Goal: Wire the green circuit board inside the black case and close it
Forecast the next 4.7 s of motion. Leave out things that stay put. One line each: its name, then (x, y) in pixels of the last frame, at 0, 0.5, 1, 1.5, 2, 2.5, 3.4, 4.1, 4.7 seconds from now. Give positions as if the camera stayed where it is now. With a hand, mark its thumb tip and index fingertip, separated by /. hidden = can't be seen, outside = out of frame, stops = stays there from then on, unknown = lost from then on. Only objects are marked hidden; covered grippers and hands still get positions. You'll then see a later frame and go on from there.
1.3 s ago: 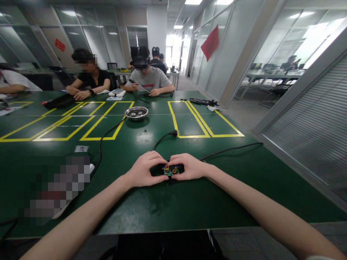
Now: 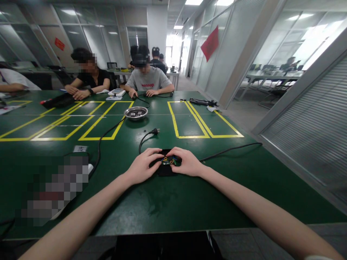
green circuit board with power cord: (168, 161) (167, 161) (168, 161) (168, 170) (169, 172) (167, 165) stops
left hand: (158, 162)/(164, 158) (159, 161)/(160, 162) (158, 161)/(160, 161) (158, 169)/(159, 171) (159, 172)/(160, 173) (158, 165)/(159, 165) (156, 165)/(157, 169) (156, 166)/(156, 172) (156, 163)/(160, 163)
right hand: (171, 166)/(166, 160) (172, 166)/(165, 157) (176, 158)/(178, 161) (179, 169)/(183, 171) (179, 173)/(185, 174) (177, 166)/(180, 167) (180, 167)/(180, 169) (181, 169)/(183, 171) (176, 155)/(172, 148)

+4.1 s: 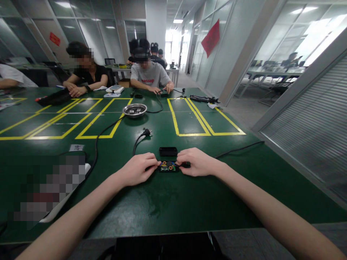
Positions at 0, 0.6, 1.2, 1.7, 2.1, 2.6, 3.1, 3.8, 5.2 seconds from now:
black case lid: (168, 152) (168, 152) (167, 153) (168, 155) (168, 156) (169, 160) (169, 165) (167, 162) (166, 161)
left hand: (156, 165)/(156, 171) (156, 161)/(160, 162) (158, 160)/(160, 149) (160, 160)/(162, 152) (158, 160)/(162, 152) (161, 164)/(161, 162) (162, 174)/(160, 163) (164, 168)/(164, 160) (166, 166)/(164, 162)
right hand: (181, 168)/(183, 170) (177, 153)/(172, 146) (173, 160)/(177, 152) (175, 161)/(175, 151) (176, 161)/(175, 153) (175, 166)/(177, 161) (174, 171)/(173, 166) (170, 169)/(165, 161) (170, 167)/(163, 159)

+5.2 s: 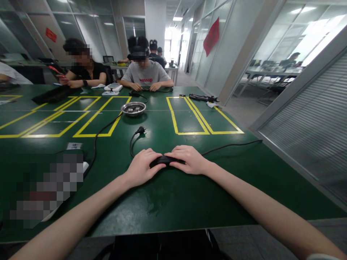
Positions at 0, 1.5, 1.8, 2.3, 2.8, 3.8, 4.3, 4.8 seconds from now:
green circuit board with power cord: hidden hidden hidden hidden (227, 127) (229, 127) (214, 131) (165, 170)
black case base: (164, 164) (220, 130) (221, 131) (226, 130) (222, 132) (221, 134) (210, 134) (169, 183)
black case lid: (164, 160) (221, 127) (222, 127) (225, 127) (218, 128) (217, 129) (206, 131) (156, 168)
left hand: (164, 165)/(162, 160) (162, 170)/(168, 164) (162, 170)/(168, 164) (162, 170)/(167, 164) (160, 163)/(163, 162) (154, 157)/(157, 159) (155, 158)/(158, 160) (165, 177)/(166, 161)
right hand: (169, 166)/(162, 157) (215, 128)/(222, 123) (217, 131)/(223, 125) (222, 127)/(225, 126) (225, 127)/(233, 123) (223, 128)/(229, 123) (207, 134)/(211, 130) (167, 176)/(160, 167)

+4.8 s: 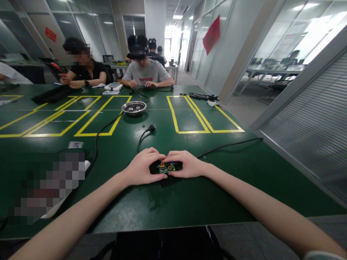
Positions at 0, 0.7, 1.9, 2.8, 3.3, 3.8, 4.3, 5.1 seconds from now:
green circuit board with power cord: (166, 168) (168, 161) (166, 155) (167, 161) stops
black case base: (170, 181) (168, 170) (168, 170) (167, 165) stops
black case lid: (157, 166) (163, 149) (165, 146) stops
left hand: (166, 175)/(167, 159) (163, 166)/(164, 147) (155, 157)/(156, 157) (155, 163)/(158, 162) (155, 160)/(157, 163) (156, 161)/(159, 162) (156, 159)/(155, 163) (159, 165)/(161, 153)
right hand: (168, 173)/(161, 165) (170, 168)/(163, 156) (170, 161)/(165, 151) (178, 159)/(179, 162) (175, 153)/(184, 159) (176, 157)/(178, 162) (175, 154)/(176, 156) (175, 152)/(169, 149)

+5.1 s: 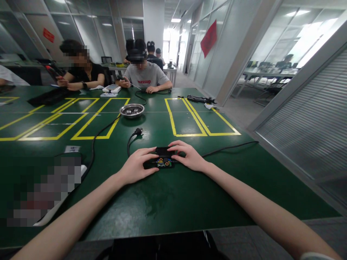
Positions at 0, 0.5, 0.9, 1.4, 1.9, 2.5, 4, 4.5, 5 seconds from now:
black case lid: (164, 152) (164, 152) (164, 152) (163, 160) (164, 158) (160, 160) (163, 160) (167, 164) (166, 165)
left hand: (156, 169)/(159, 157) (156, 167)/(159, 148) (156, 168)/(159, 148) (156, 167)/(155, 159) (158, 163)/(158, 157) (159, 163)/(158, 159) (161, 168)/(162, 158) (162, 168)/(168, 157) (164, 171)/(164, 159)
right hand: (172, 156)/(166, 152) (171, 155)/(167, 148) (170, 155)/(167, 148) (170, 165)/(169, 160) (168, 163)/(164, 157) (168, 166)/(164, 166) (165, 167)/(164, 160) (166, 161)/(166, 165) (167, 171)/(163, 163)

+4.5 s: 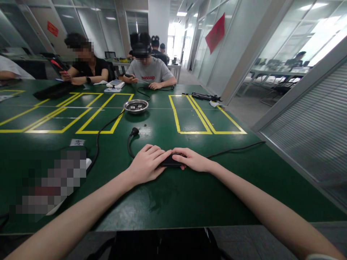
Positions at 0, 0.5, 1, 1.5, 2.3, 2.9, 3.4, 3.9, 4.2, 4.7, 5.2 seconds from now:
green circuit board with power cord: hidden hidden hidden hidden (226, 128) (227, 128) (226, 129) (184, 150) (174, 160) (175, 153) (173, 152)
black case base: (171, 165) (170, 166) (173, 168) (204, 125) (221, 131) (223, 132) (222, 132) (181, 154) (166, 167) (168, 162) (166, 162)
black case lid: (171, 160) (170, 161) (173, 163) (205, 122) (219, 127) (219, 128) (219, 128) (176, 145) (163, 154) (164, 147) (164, 147)
left hand: (165, 164)/(172, 154) (168, 167)/(168, 155) (167, 167)/(168, 160) (161, 156)/(165, 146) (159, 158)/(161, 150) (159, 159)/(162, 151) (159, 160)/(162, 154) (161, 160)/(164, 151) (166, 172)/(174, 154) (164, 167)/(169, 159) (162, 171)/(158, 172)
right hand: (170, 157)/(170, 161) (171, 167)/(167, 159) (174, 175)/(170, 161) (203, 123)/(209, 125) (222, 128)/(223, 126) (219, 129)/(225, 125) (220, 131)/(225, 128) (181, 155)/(176, 147) (172, 167)/(166, 159) (174, 157)/(171, 151) (173, 156)/(174, 150)

